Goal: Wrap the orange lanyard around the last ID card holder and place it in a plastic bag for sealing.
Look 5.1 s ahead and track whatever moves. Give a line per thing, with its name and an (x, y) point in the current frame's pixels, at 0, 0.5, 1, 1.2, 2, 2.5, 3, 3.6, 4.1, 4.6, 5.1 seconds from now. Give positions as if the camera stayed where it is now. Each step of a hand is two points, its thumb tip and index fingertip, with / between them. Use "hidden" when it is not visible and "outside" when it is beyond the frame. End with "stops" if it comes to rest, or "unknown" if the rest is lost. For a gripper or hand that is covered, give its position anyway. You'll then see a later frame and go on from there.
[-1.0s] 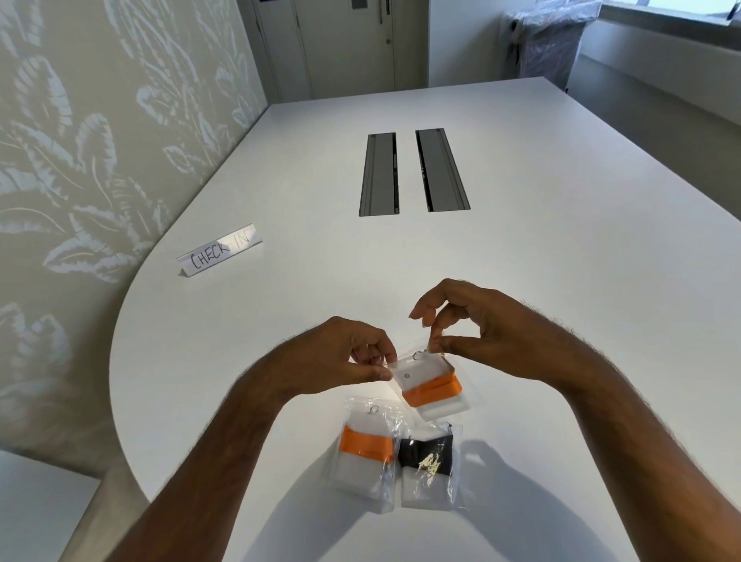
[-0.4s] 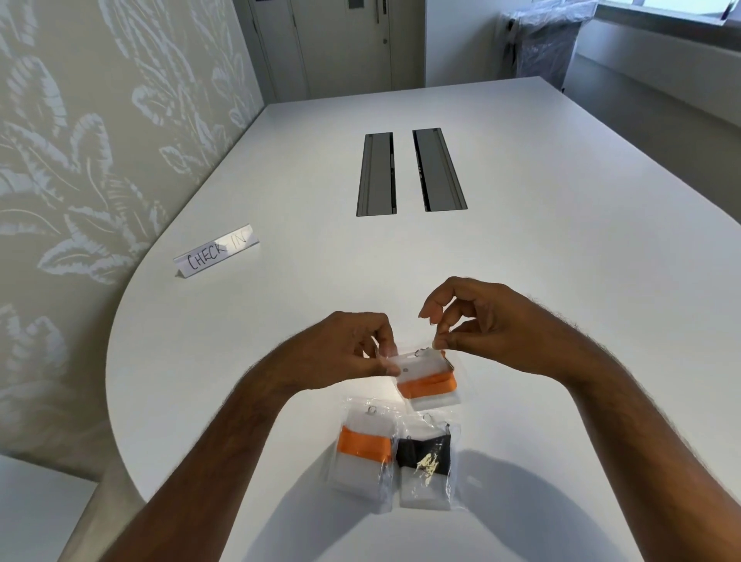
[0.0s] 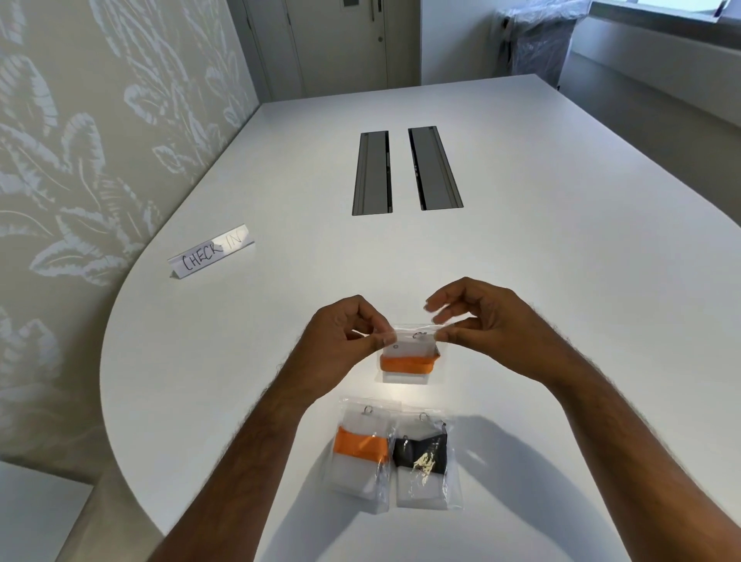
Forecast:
bagged ID card holder with orange lanyard: (409, 359) (401, 366) (403, 367) (404, 374) (430, 432) (429, 456) (426, 459) (427, 458) (427, 458) (402, 411) (339, 313)
bagged ID card holder with orange lanyard: (360, 451) (360, 451) (360, 451) (360, 451) (360, 451) (360, 451) (351, 448) (351, 448) (354, 449) (343, 418) (304, 320)
left hand: (392, 337)/(384, 331) (388, 343)/(375, 324) (387, 336)/(377, 322) (383, 333)/(372, 319) (413, 377)/(398, 363) (405, 404)/(397, 394) (356, 412)/(344, 395) (377, 445)/(344, 434) (384, 445)/(348, 428) (357, 403)/(330, 389) (301, 307)/(282, 297)
right hand: (439, 336)/(434, 310) (432, 340)/(448, 330) (440, 341)/(466, 327) (441, 341)/(473, 329) (442, 415)/(443, 383) (432, 430)/(434, 406) (424, 456)/(437, 401) (419, 459)/(444, 427) (418, 460)/(441, 423) (395, 412)/(403, 377) (332, 312)/(340, 289)

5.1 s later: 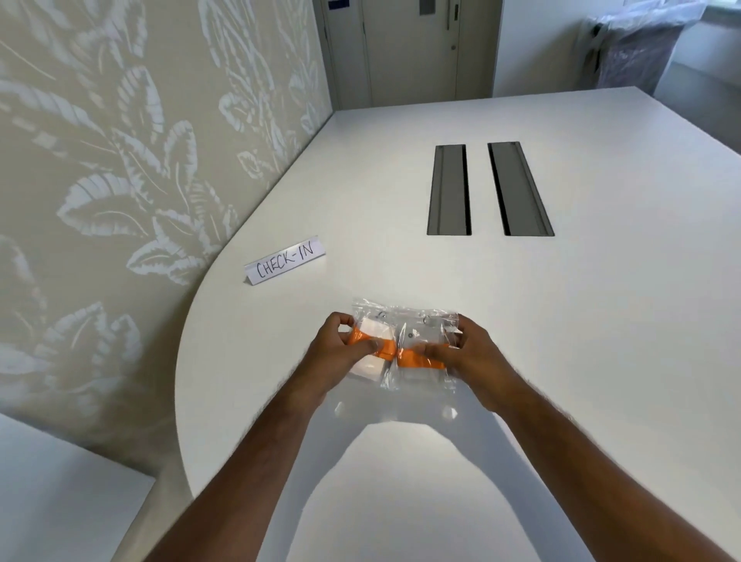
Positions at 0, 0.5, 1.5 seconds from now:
bagged ID card holder with orange lanyard: (423, 351) (394, 282) (387, 271)
bagged ID card holder with orange lanyard: (373, 345) (362, 287) (358, 276)
left hand: (383, 341)/(361, 325) (361, 276)/(346, 269) (354, 258)/(343, 269)
right hand: (416, 350)/(424, 324) (387, 279)/(406, 268) (383, 263)/(403, 269)

